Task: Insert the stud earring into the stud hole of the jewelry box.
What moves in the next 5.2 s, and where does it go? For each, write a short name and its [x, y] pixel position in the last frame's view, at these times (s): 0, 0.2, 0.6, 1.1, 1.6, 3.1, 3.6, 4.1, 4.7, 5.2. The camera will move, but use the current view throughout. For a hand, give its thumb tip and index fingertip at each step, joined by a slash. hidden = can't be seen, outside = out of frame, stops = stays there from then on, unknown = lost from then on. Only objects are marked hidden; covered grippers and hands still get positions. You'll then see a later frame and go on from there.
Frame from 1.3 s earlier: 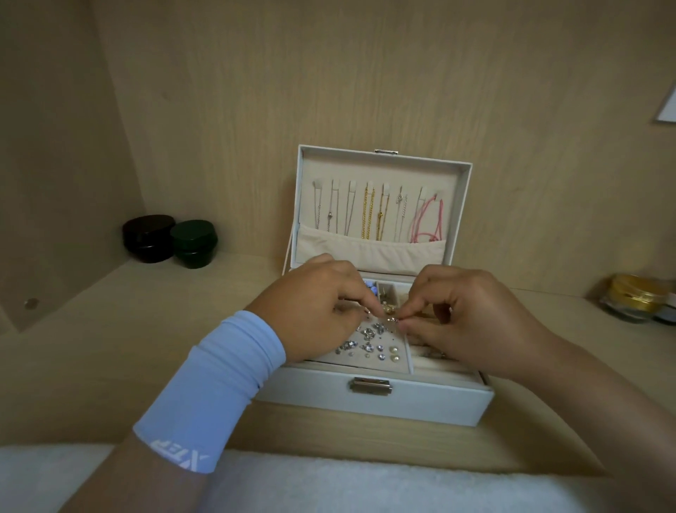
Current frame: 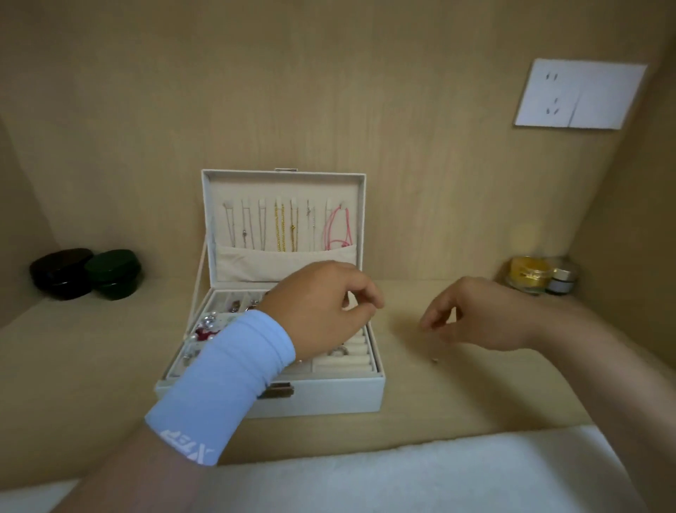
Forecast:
small stud earring: [435, 361] [437, 363] [429, 329] [333, 266] [235, 261] [248, 315] [253, 319] hidden hidden hidden
white jewelry box: [277, 333] [277, 333] [277, 333] [277, 333] [277, 333] [277, 333] [277, 333] [277, 333] [280, 327] [339, 322]
left hand: [372, 304]/[384, 308] [422, 318]/[430, 320] [427, 335]/[425, 329] [333, 271]/[336, 272] [237, 267]/[242, 267] [226, 303]/[259, 303] [233, 307]/[258, 304] [231, 299]/[254, 289] [200, 295]/[207, 322] [248, 288]/[265, 301]
right hand: [432, 333]/[419, 332] [441, 365]/[428, 352] [427, 333]/[426, 333] [337, 271]/[339, 264] [238, 259]/[236, 255] [257, 311]/[252, 311] [260, 317]/[257, 315] [268, 289]/[267, 294] [365, 304]/[351, 317] [417, 302]/[403, 313]

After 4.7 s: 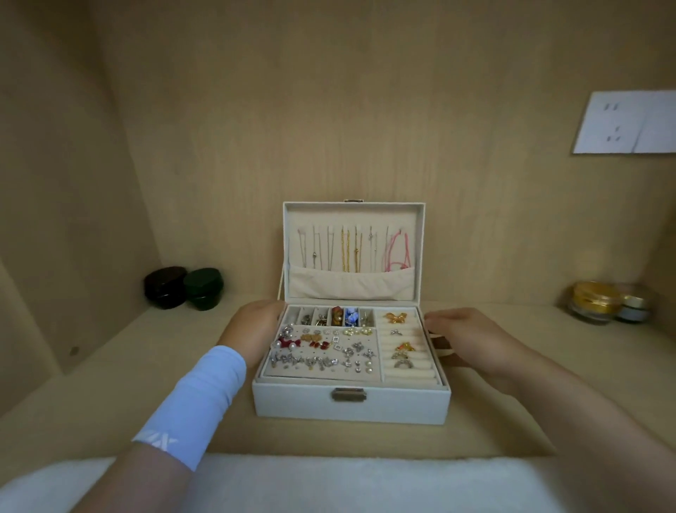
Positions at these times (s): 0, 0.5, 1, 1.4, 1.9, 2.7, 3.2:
white jewelry box: [352, 338] [403, 337] [399, 337] [408, 340] [413, 362] [400, 328] [394, 310]
left hand: [282, 308]/[287, 332] [322, 303]/[337, 315] [352, 218]/[341, 217] [331, 223]/[336, 212] [327, 377]/[343, 344] [345, 348]/[338, 319] [345, 327]/[337, 299]
right hand: [426, 322]/[412, 334] [478, 322]/[464, 333] [468, 249]/[476, 218] [489, 226]/[477, 214] [503, 379]/[477, 339] [454, 357]/[454, 309] [441, 335]/[444, 291]

